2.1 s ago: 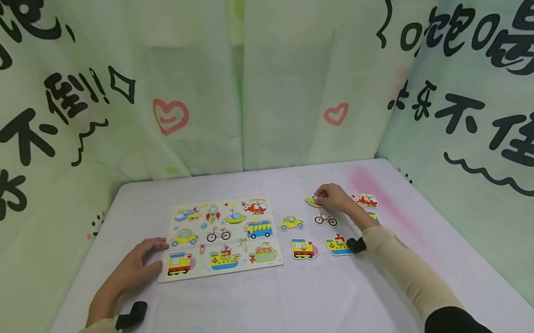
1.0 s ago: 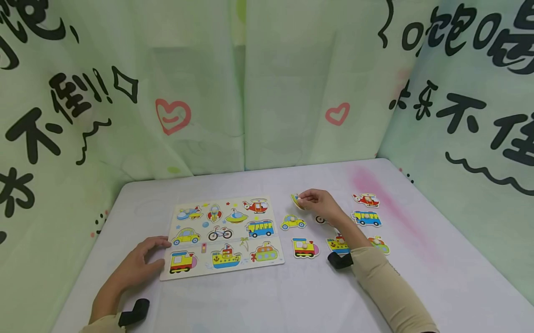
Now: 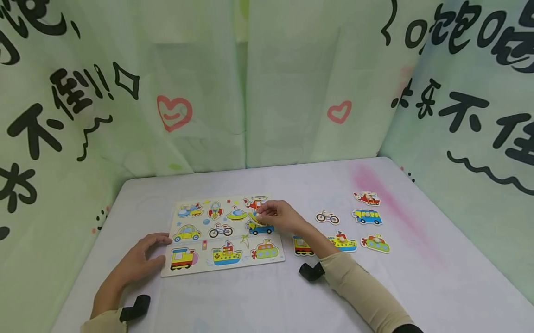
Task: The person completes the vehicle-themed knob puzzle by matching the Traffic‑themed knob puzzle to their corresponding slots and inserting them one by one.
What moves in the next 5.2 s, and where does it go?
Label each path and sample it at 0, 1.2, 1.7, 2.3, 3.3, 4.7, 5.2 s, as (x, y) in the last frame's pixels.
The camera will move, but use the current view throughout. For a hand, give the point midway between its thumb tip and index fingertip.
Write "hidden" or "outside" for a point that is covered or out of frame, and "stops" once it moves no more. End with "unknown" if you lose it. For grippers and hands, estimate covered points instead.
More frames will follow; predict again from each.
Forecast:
yellow flying saucer puzzle piece: (256, 219) (240, 215) stops
right hand: (265, 216) (249, 210) (245, 212) (244, 212) (251, 208) (294, 201) (301, 204)

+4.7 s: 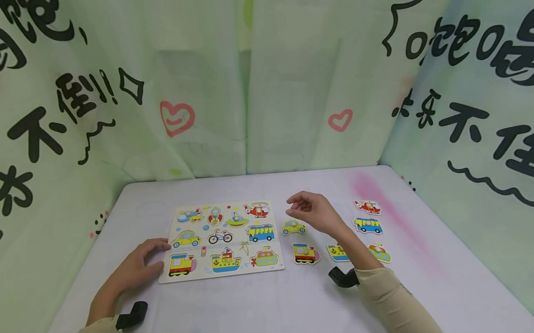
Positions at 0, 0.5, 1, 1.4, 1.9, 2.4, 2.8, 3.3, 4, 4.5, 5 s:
right hand: (295, 208) (302, 210) (308, 210) (313, 208) (317, 206) (325, 203) (333, 204) (345, 204) (365, 203) (371, 204) (373, 206)

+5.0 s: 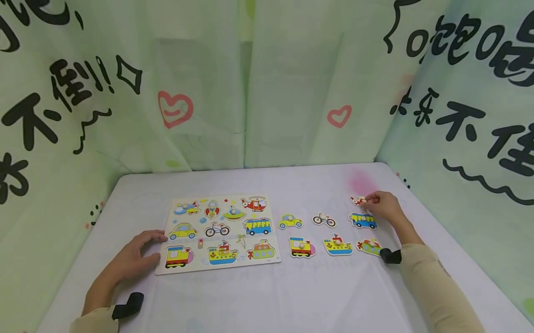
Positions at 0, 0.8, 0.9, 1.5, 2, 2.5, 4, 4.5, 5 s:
red helicopter puzzle piece: (362, 202) (362, 201) (361, 201) (358, 196) (354, 197) (343, 194) (296, 197) (280, 202) (272, 205)
right hand: (369, 202) (369, 202) (369, 202) (365, 196) (359, 195) (346, 193) (303, 198) (288, 202) (279, 204)

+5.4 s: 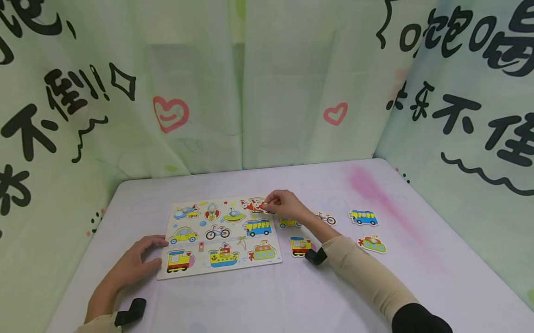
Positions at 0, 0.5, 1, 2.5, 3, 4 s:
right hand: (272, 205) (266, 206) (262, 205) (260, 205) (266, 201) (285, 210)

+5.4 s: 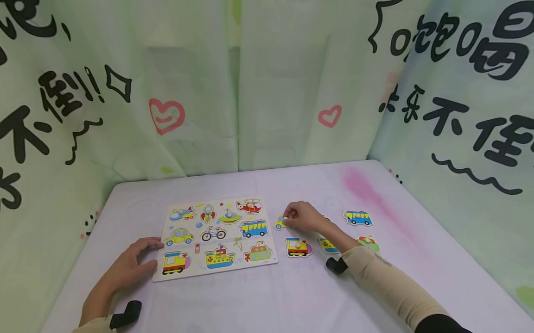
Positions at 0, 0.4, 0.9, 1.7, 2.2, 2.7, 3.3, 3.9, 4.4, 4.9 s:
yellow car puzzle piece: (285, 223) (285, 223) (283, 221) (273, 221) (259, 222) (242, 225) (227, 224) (210, 229) (201, 231) (191, 235)
right hand: (292, 219) (291, 219) (292, 217) (281, 218) (268, 218) (252, 223) (238, 223) (222, 227) (212, 230) (205, 231)

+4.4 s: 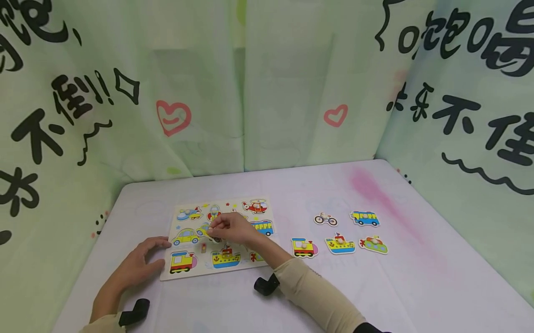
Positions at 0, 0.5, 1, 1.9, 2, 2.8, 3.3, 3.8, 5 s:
yellow car puzzle piece: (207, 231) (198, 234) (191, 236) (184, 238) stops
right hand: (218, 230) (211, 231) (206, 230) (197, 235) (198, 235) (196, 235) (195, 232) (198, 229) (226, 228)

